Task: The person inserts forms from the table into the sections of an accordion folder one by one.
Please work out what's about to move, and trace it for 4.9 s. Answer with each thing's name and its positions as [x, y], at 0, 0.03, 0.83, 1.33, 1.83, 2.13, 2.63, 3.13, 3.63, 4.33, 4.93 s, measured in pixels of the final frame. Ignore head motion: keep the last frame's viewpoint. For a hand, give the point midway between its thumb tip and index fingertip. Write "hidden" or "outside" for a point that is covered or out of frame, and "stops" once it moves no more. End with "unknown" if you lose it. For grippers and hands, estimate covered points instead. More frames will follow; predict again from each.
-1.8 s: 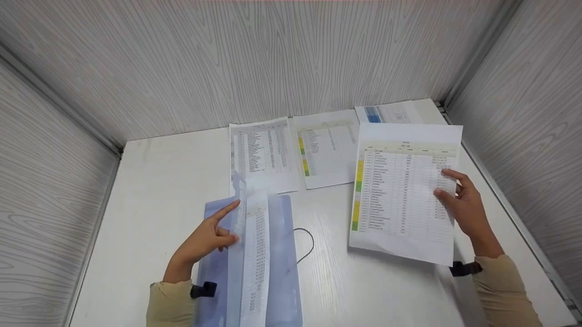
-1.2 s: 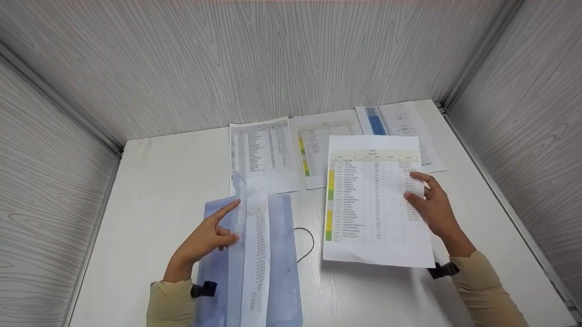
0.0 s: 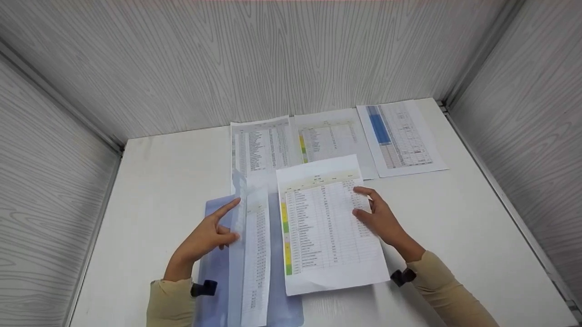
densely printed form with yellow-green stripe: [329, 224] [329, 224] [312, 241] [306, 248] [303, 247] [301, 245] [297, 248] [294, 252] [289, 253] [288, 253] [282, 255]
right hand: [349, 195] [348, 195] [332, 212] [324, 217] [320, 215] [320, 213] [308, 218] [296, 222] [287, 223] [295, 223] [283, 225]

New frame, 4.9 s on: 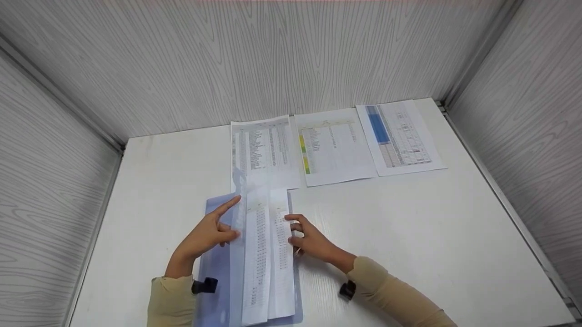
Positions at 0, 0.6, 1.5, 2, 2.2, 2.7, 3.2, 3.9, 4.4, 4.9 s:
half-filled form with yellow-green stripe: [333, 146] [333, 146] [333, 146] [333, 146] [333, 146] [333, 146] [333, 146] [334, 150] [336, 162] [337, 182]
right hand: [282, 223] [277, 224] [278, 226] [276, 224] [283, 215] [307, 192] [325, 182] [329, 190] [331, 204] [337, 229]

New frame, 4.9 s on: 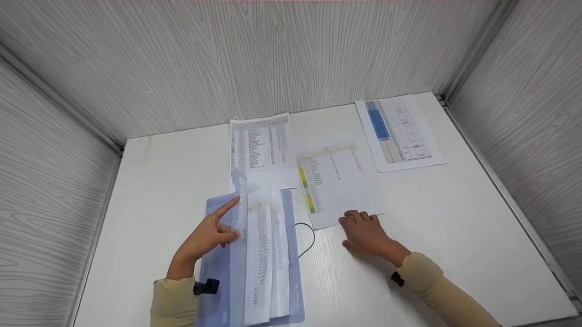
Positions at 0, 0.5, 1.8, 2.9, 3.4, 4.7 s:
half-filled form with yellow-green stripe: [337, 180] [341, 186] [339, 184] [341, 192] [338, 194] [339, 199]
right hand: [338, 227] [340, 231] [357, 193] [360, 197] stops

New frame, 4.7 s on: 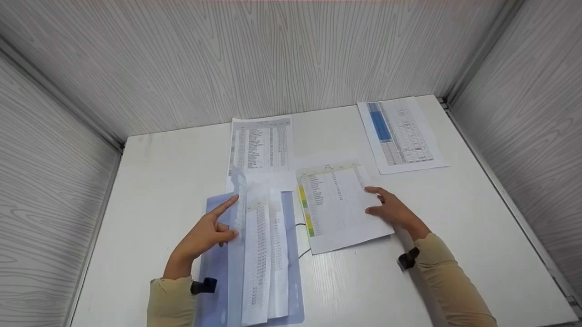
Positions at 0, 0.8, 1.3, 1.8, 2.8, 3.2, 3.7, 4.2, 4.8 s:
half-filled form with yellow-green stripe: [340, 200] [346, 199] [358, 199] [343, 188] [316, 192] [311, 206] [309, 215] [304, 204] [308, 210]
right hand: [362, 195] [371, 194] [383, 194] [372, 187] [341, 192] [334, 204] [333, 212] [324, 204] [331, 211]

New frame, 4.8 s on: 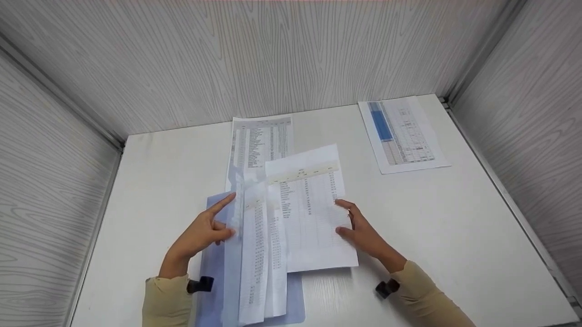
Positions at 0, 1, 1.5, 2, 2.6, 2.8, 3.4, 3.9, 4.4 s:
half-filled form with yellow-green stripe: [308, 210] [311, 239] [308, 245] [302, 242] [299, 241] [298, 241] [297, 243] [296, 244] [293, 248]
right hand: [332, 211] [330, 234] [326, 239] [314, 236] [300, 237] [296, 238] [294, 234] [300, 220] [292, 223]

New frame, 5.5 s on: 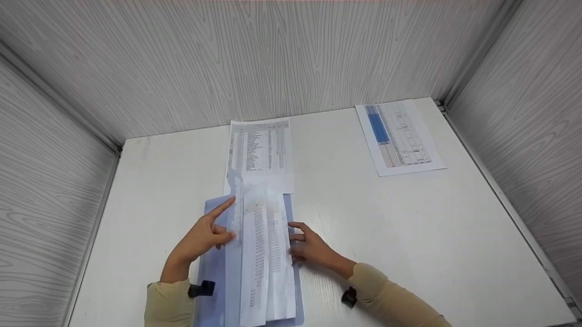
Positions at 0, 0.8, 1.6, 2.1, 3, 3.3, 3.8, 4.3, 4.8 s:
form with blue block: [398, 137] [398, 137] [398, 137] [399, 137] [392, 154] [386, 162] [384, 168] stops
right hand: [285, 231] [329, 190] [373, 174] [375, 177] [366, 199] [363, 211] [362, 212] [388, 178] [395, 179]

